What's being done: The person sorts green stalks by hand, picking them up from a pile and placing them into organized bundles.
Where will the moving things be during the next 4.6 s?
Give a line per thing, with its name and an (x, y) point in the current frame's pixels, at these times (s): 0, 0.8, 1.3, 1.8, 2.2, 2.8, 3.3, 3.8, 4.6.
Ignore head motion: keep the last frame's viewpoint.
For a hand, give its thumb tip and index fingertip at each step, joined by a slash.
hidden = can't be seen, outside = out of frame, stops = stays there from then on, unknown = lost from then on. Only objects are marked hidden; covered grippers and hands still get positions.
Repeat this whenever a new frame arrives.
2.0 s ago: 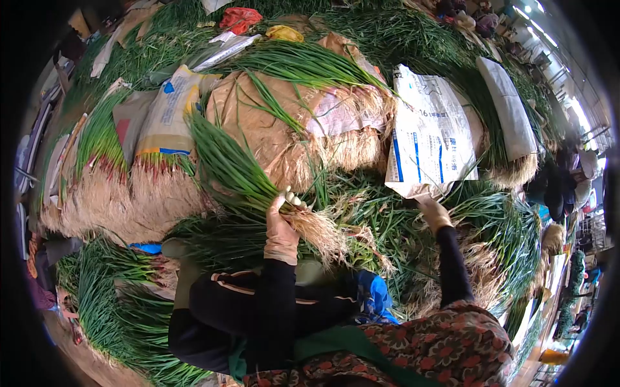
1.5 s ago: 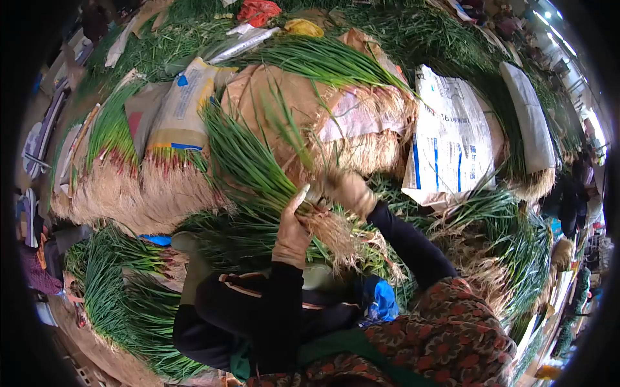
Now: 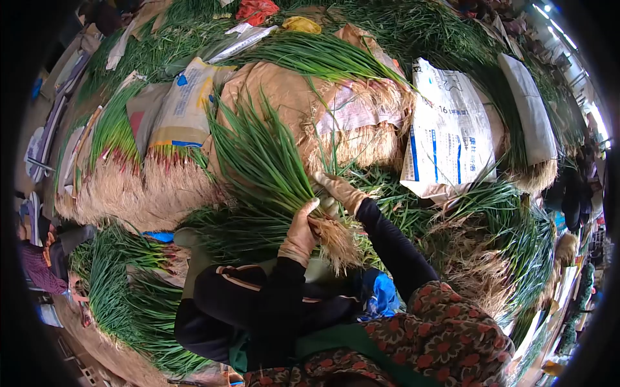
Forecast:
large bunch of green stalks: (283, 184) (279, 183) (282, 182) (264, 167) (258, 164) (262, 160) (275, 169) (276, 173) (261, 157)
left hand: (316, 200)/(323, 199) (308, 197)/(316, 196) (305, 198)/(310, 195) (283, 181)/(292, 174) (282, 178)/(288, 174) (284, 174)/(292, 168) (301, 186)/(309, 183) (294, 188)/(304, 190) (269, 175)/(287, 174)
right hand: (315, 179)/(313, 182) (314, 182)/(314, 195) (325, 213)/(323, 206) (285, 217)/(282, 207) (318, 123)/(319, 120) (338, 114)/(341, 112) (321, 174)/(314, 169) (338, 204)/(342, 203) (469, 180)/(477, 170)

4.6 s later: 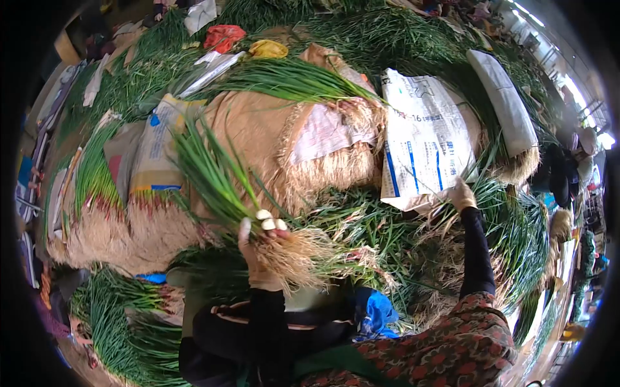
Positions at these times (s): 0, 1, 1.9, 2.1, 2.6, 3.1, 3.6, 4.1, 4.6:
large bunch of green stalks: (235, 203) (251, 205) (257, 229) (260, 231) (253, 227) (247, 228) (249, 228) (218, 230) (240, 225)
left hand: (246, 219)/(263, 218) (277, 222)/(289, 217) (288, 239)/(295, 237) (283, 242)/(293, 241) (277, 239)/(291, 231) (262, 236)/(278, 224) (273, 233)/(283, 224) (232, 237)/(239, 219) (263, 232)/(277, 226)
right hand: (450, 186)/(457, 175) (322, 202)/(321, 194) (306, 207)/(301, 220) (283, 223)/(285, 227) (323, 209)/(323, 204) (312, 208)/(307, 203) (323, 203)/(317, 201) (462, 199)/(463, 196) (286, 174)/(293, 170)

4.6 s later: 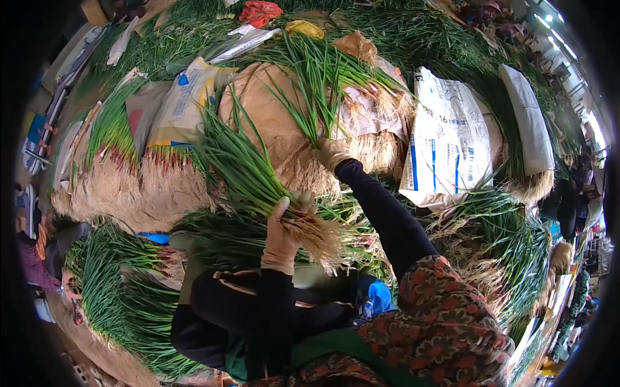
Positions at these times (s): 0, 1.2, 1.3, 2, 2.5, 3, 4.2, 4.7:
large bunch of green stalks: (262, 189) (264, 187) (264, 184) (269, 184) (278, 186) (280, 189) (281, 195) (275, 196)
left hand: (285, 199)/(299, 196) (281, 200)/(294, 188) (284, 199)/(297, 189) (284, 198)/(298, 190) (300, 200)/(309, 199) (306, 208)/(314, 208) (310, 215)/(315, 218) (306, 214)/(311, 217)
right hand: (313, 148)/(319, 145) (320, 148)/(324, 149) (314, 144)/(322, 143) (339, 156)/(341, 159) (317, 187)/(321, 186) (316, 208)/(316, 204) (341, 215)/(347, 213) (306, 188)/(302, 183)

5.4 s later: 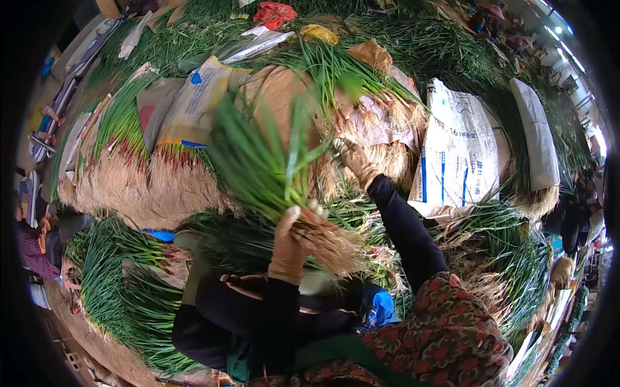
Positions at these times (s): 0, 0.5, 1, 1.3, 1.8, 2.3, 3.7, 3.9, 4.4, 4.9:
large bunch of green stalks: (274, 192) (267, 189) (283, 196) (285, 198) (288, 200) (281, 200) (280, 192) (283, 189) (282, 183) (288, 191)
left hand: (295, 209)/(310, 203) (295, 202)/(305, 198) (298, 213)/(312, 209) (305, 216)/(317, 213) (322, 221)/(328, 223) (312, 218)/(319, 217) (303, 210)/(314, 208) (303, 208)/(313, 207) (298, 202)/(313, 192) (311, 206)/(322, 201)
right hand: (336, 143)/(330, 142) (326, 153)/(318, 150) (320, 199)/(319, 206) (328, 197)/(328, 190) (328, 187)/(322, 189) (439, 181)/(436, 177) (310, 179)/(304, 189) (319, 179)/(316, 187) (359, 113)/(363, 106) (337, 205)/(327, 200)

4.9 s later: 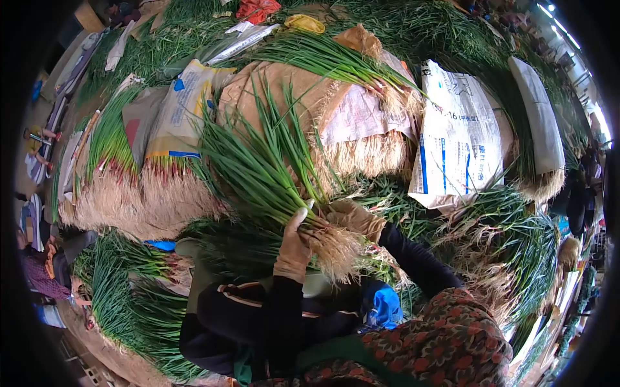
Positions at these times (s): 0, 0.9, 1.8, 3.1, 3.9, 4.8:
large bunch of green stalks: (276, 196) (279, 205) (281, 209) (281, 215) (161, 268) (179, 353)
left hand: (302, 211)/(313, 204) (306, 217)/(316, 212) (305, 220)/(317, 218) (282, 229)/(300, 219) (208, 239)/(212, 220) (203, 336)/(194, 337)
right hand: (330, 206)/(321, 200) (425, 228)/(424, 216) (325, 195)/(324, 193) (303, 215)/(302, 210) (321, 258)/(311, 261) (287, 264)/(288, 265)

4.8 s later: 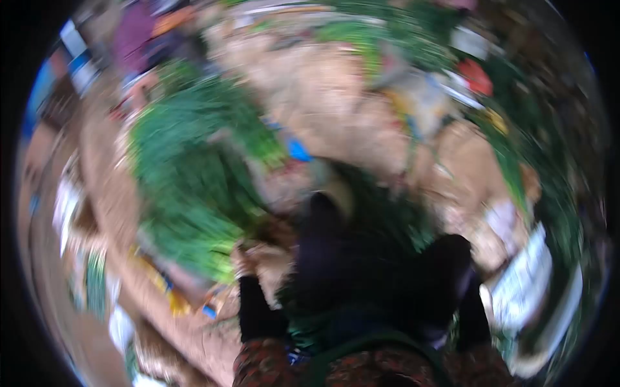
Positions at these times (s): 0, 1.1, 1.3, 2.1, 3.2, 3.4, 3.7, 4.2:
large bunch of green stalks: (213, 237) (272, 238) stops
small bunch of green stalks: (509, 164) (501, 176) (499, 186) (501, 181) stops
thin bunch of green stalks: hidden hidden hidden hidden (506, 197) (506, 197) (499, 200) (486, 190)
left hand: (253, 248)/(242, 239) (339, 141)/(322, 124) (480, 188)/(479, 181) (474, 231)/(474, 232) (474, 224)/(476, 224) (478, 216)/(480, 215) (463, 221)/(462, 220) (462, 220)/(464, 222)
right hand: (428, 263)/(421, 264) (505, 223)/(504, 215) (494, 245)/(497, 233) (475, 255)/(473, 247) (500, 323)/(505, 319) (491, 281)/(490, 276) (466, 231)/(466, 228) (481, 224)/(482, 222)

